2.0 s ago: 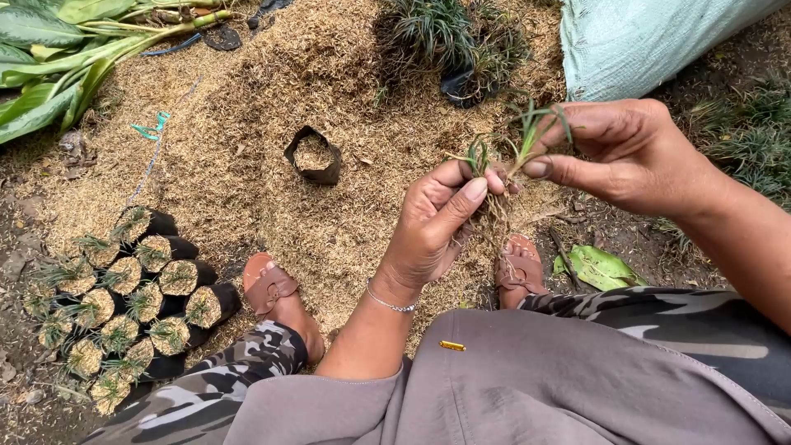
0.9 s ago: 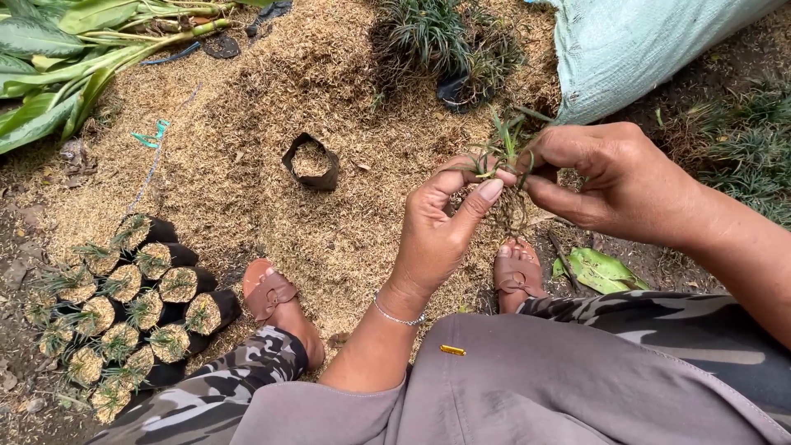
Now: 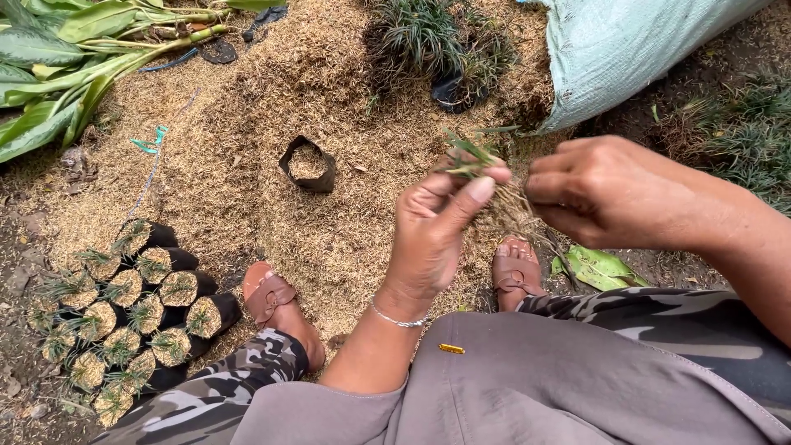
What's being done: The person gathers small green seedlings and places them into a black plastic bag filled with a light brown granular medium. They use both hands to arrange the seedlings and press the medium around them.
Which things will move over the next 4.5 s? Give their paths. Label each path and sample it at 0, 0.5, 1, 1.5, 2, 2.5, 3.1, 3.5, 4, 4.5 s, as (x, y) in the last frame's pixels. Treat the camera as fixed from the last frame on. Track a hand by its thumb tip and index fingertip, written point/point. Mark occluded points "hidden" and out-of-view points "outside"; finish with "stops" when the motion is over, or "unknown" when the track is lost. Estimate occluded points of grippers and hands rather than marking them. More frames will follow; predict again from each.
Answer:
bunch of small green seedlings: (482, 164) (493, 153) (496, 170) (467, 161) (487, 157) (496, 155) (468, 116) (385, 67) (303, 118) (307, 116)
left hand: (490, 187)/(497, 171) (489, 180)/(503, 176) (498, 191)/(510, 186) (465, 184)/(474, 168) (480, 178)/(490, 167) (483, 179)/(493, 159) (465, 150)/(457, 124) (389, 99)/(402, 92) (316, 135)/(313, 132) (315, 129)/(318, 129)
right hand: (531, 210)/(556, 215) (517, 171)/(509, 164) (524, 175)/(510, 134) (560, 174)/(532, 201) (512, 173)/(504, 169) (505, 154)/(507, 153) (484, 141)/(481, 134) (391, 115)/(391, 90) (318, 133)/(316, 125) (315, 133)/(317, 126)

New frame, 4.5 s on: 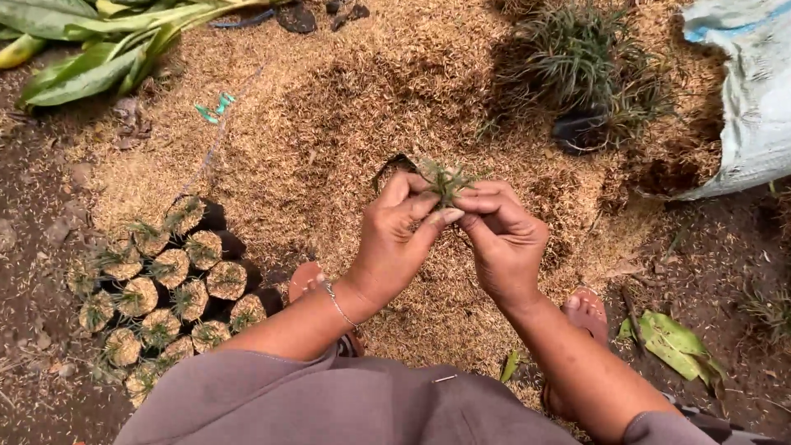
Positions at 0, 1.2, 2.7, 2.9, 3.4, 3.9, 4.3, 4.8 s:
bunch of small green seedlings: (445, 187) (432, 206) (412, 191) (413, 189) (432, 203) (437, 206) (445, 209) (434, 206)
left hand: (457, 209)/(456, 205) (446, 229)/(446, 218) (420, 212)/(432, 201) (426, 213)/(436, 209) (431, 222)/(428, 225) (437, 222)/(430, 224) (438, 226)/(432, 228) (434, 215)/(434, 225)
right hand: (448, 206)/(454, 200) (442, 229)/(446, 223) (521, 144)/(514, 156) (475, 202)/(472, 192) (464, 225)/(472, 196) (476, 219)/(467, 207) (481, 215)/(481, 206) (466, 232)/(483, 208)

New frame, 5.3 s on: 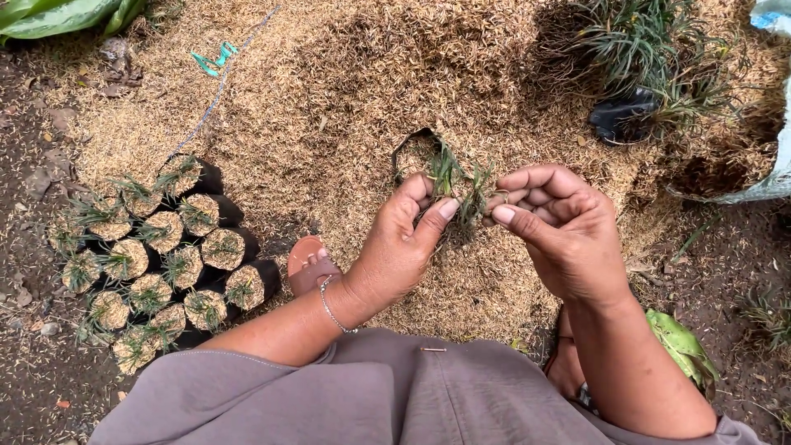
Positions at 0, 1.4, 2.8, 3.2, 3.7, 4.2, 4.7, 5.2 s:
bunch of small green seedlings: (457, 185) (453, 189) (456, 190) (457, 187) (457, 194) (455, 185) (450, 188) (437, 189)
left hand: (455, 199)/(465, 194) (449, 209)/(460, 196) (445, 207)/(443, 205) (448, 207)/(437, 205) (445, 213)/(438, 203) (442, 208)/(437, 203) (430, 199)/(438, 203) (432, 200)/(435, 186)
right hand: (496, 214)/(506, 183) (489, 215)/(483, 202) (493, 218)/(494, 187) (493, 219)/(500, 216) (555, 208)/(550, 208) (493, 252)/(483, 236) (484, 191)/(492, 183) (455, 200)/(457, 189)

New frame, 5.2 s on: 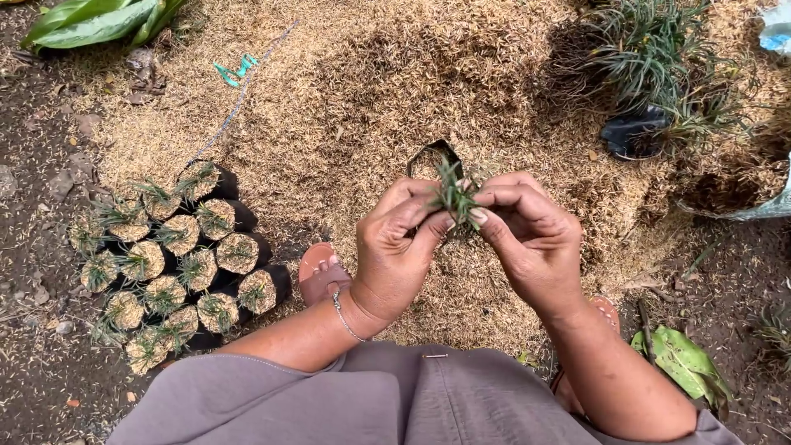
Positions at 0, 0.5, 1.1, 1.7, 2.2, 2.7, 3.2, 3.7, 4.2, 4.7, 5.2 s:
bunch of small green seedlings: (456, 199) (468, 201) (458, 160) (443, 139) (433, 171) (441, 166) stops
left hand: (451, 210)/(455, 196) (454, 213)/(453, 206) (446, 183)/(456, 186) (406, 183)/(407, 170) (402, 189)/(408, 182) (402, 191)/(414, 174) (412, 198)/(423, 190) (414, 185)/(417, 186) (425, 186)/(419, 187) (426, 179)/(424, 172) (431, 178)/(424, 172)
right hand: (473, 210)/(475, 199) (465, 212)/(477, 206) (452, 191)/(460, 172) (443, 146)/(447, 132) (446, 175)/(440, 168) (460, 172)/(456, 165) (455, 173)/(454, 167) (445, 175)/(445, 166) (439, 178)/(440, 168) (436, 177)/(438, 166) (442, 179)/(448, 161)

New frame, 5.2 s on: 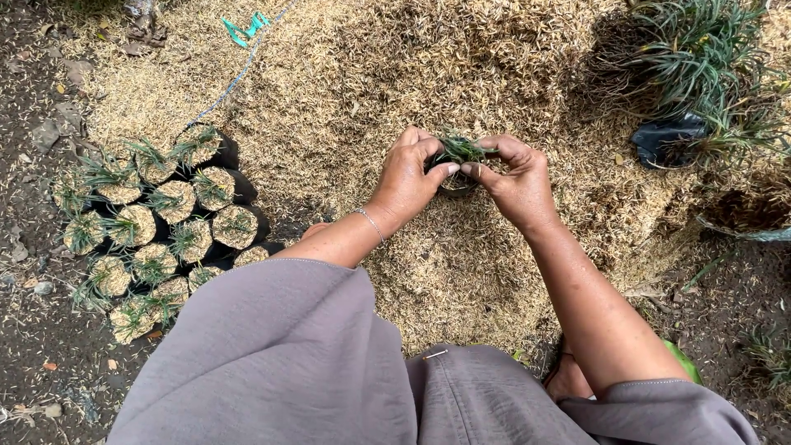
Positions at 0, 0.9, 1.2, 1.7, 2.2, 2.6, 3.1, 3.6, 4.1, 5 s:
bunch of small green seedlings: (460, 152) (461, 154) (464, 154) (463, 153) (456, 155) (454, 158) (451, 161) (455, 164) (458, 168) (458, 171)
left hand: (452, 166)/(445, 158) (450, 167)/(440, 165) (450, 165)/(442, 160) (453, 170)/(443, 165) (441, 174)/(446, 170) (440, 171)/(444, 164) (442, 177)/(442, 166) (453, 182)/(451, 162) (444, 183)/(448, 170) (441, 184)/(449, 172)
right hand: (464, 168)/(472, 150) (463, 172)/(473, 155) (465, 169)/(476, 156) (465, 162)/(480, 152) (459, 166)/(473, 162) (463, 166)/(471, 161) (458, 170)/(463, 165) (465, 171)/(470, 154) (474, 175)/(481, 161) (472, 162)/(466, 147)

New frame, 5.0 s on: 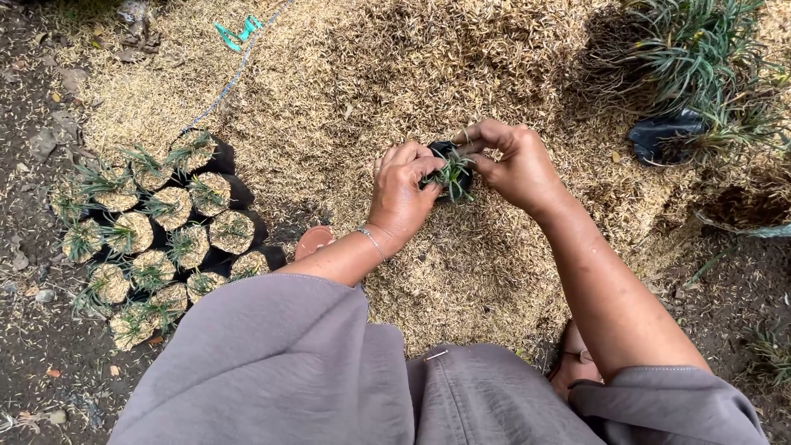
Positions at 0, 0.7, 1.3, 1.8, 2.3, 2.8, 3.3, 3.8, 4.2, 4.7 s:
right hand: (465, 163)/(458, 148) (473, 168)/(463, 154) (466, 155)/(471, 151) (470, 157)/(460, 159) (475, 152)/(464, 158) (505, 176)/(493, 174) (463, 173)/(462, 168) (459, 172)/(460, 166) (464, 172)/(467, 169) (475, 172)/(472, 172)

